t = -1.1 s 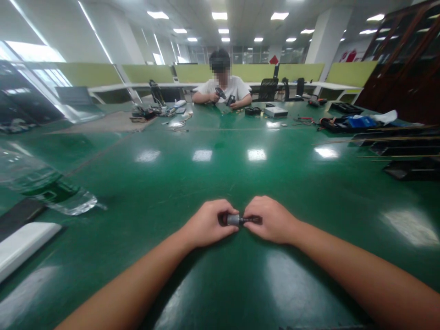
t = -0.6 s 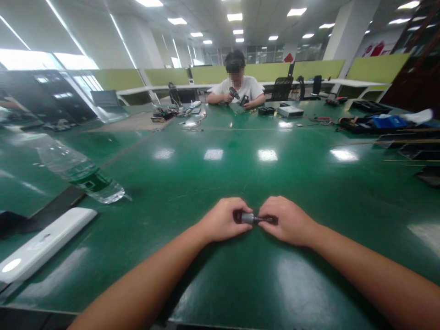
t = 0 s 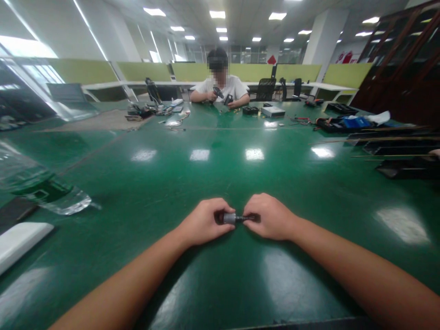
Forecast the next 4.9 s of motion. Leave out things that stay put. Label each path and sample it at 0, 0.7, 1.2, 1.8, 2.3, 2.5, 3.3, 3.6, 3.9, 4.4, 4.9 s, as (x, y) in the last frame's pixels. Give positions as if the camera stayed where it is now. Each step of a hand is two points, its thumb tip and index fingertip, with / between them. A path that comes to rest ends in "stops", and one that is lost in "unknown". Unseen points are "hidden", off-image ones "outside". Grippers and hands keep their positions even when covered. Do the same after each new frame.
black marker cap: (252, 217) (256, 216) (259, 216) (260, 215) (261, 214) (261, 214) (254, 215) (244, 217) (244, 217) (246, 219) (247, 219)
right hand: (247, 223)/(246, 222) (250, 221)/(249, 220) (252, 220)/(251, 220) (253, 220)/(252, 220) (255, 219)/(255, 220) (256, 219)/(254, 219) (246, 220)/(245, 220) (238, 224)/(236, 220) (241, 225)/(238, 218) (241, 224)/(237, 221) (241, 224)/(238, 223)

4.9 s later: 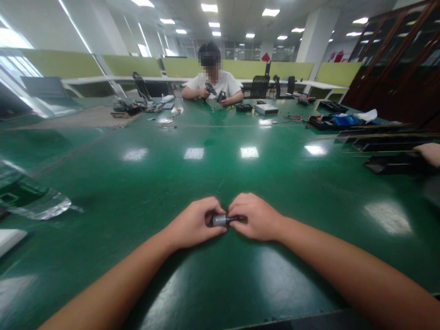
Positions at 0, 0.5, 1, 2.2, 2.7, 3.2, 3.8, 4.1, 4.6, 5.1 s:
black marker cap: (239, 218) (240, 218) (240, 219) (246, 217) (244, 213) (244, 212) (244, 212) (245, 212) (249, 211) (252, 211)
right hand: (232, 224)/(229, 223) (234, 224)/(230, 223) (234, 224)/(231, 223) (240, 222)/(236, 222) (235, 223)/(234, 220) (237, 221)/(236, 219) (234, 220)/(235, 218) (236, 220)/(236, 217) (240, 219)/(239, 216) (244, 218)/(243, 216)

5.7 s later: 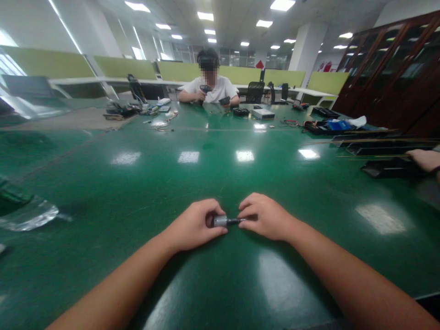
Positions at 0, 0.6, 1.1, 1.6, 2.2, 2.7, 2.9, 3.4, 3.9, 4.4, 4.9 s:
black marker cap: (250, 218) (239, 221) (240, 223) (243, 221) (245, 221) (249, 220) (249, 219) (252, 218) (254, 217) (263, 210) (249, 219)
right hand: (238, 226)/(235, 221) (235, 232)/(232, 221) (234, 229)/(230, 225) (236, 228)/(232, 225) (238, 228)/(234, 225) (240, 228)/(237, 226) (240, 228)/(237, 225) (244, 227)/(240, 225) (247, 225)/(243, 222) (258, 217)/(253, 215) (239, 227)/(236, 224)

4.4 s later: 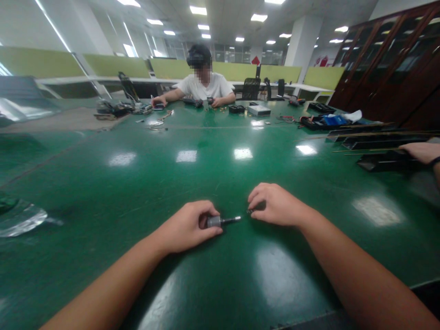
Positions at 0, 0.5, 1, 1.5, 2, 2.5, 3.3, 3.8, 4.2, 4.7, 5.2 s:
black marker cap: (257, 207) (243, 217) (233, 218) (235, 220) (237, 219) (239, 219) (243, 219) (245, 218) (248, 216) (250, 216) (246, 215)
right hand: (252, 215)/(248, 213) (233, 225)/(230, 223) (228, 230)/(226, 218) (230, 228)/(224, 225) (231, 228)/(227, 225) (232, 228)/(228, 225) (235, 229)/(232, 225) (236, 228)/(234, 225) (240, 227)/(237, 225) (245, 225)/(240, 223) (240, 222)/(237, 221)

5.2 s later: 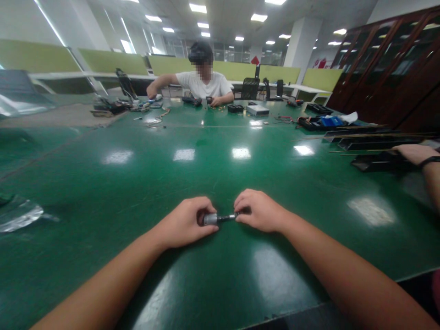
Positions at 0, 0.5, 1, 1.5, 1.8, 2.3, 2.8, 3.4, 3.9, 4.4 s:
black marker cap: (244, 212) (232, 217) (233, 219) (236, 217) (234, 217) (236, 217) (237, 217) (240, 217) (242, 216) (246, 215)
right hand: (238, 218)/(235, 218) (222, 226)/(220, 221) (228, 230)/(224, 221) (228, 226)/(224, 223) (226, 225)/(224, 225) (228, 226)/(226, 224) (230, 225)/(227, 223) (232, 225)/(230, 223) (235, 224)/(232, 222) (239, 223)/(237, 223)

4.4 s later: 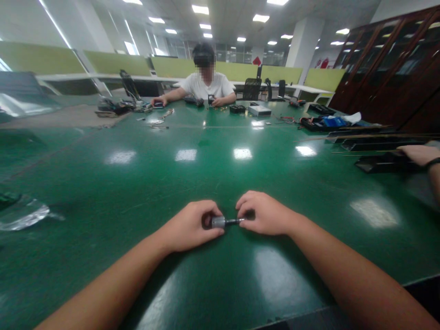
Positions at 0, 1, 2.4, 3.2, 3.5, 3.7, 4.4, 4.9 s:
black marker cap: (248, 215) (242, 218) (237, 218) (238, 215) (238, 216) (240, 215) (246, 213) (249, 212)
right hand: (242, 223)/(239, 223) (234, 226)/(232, 225) (232, 228)/(228, 220) (232, 221)/(229, 219) (233, 222)/(231, 219) (234, 222)/(232, 220) (238, 221)/(236, 220) (243, 220)/(240, 219)

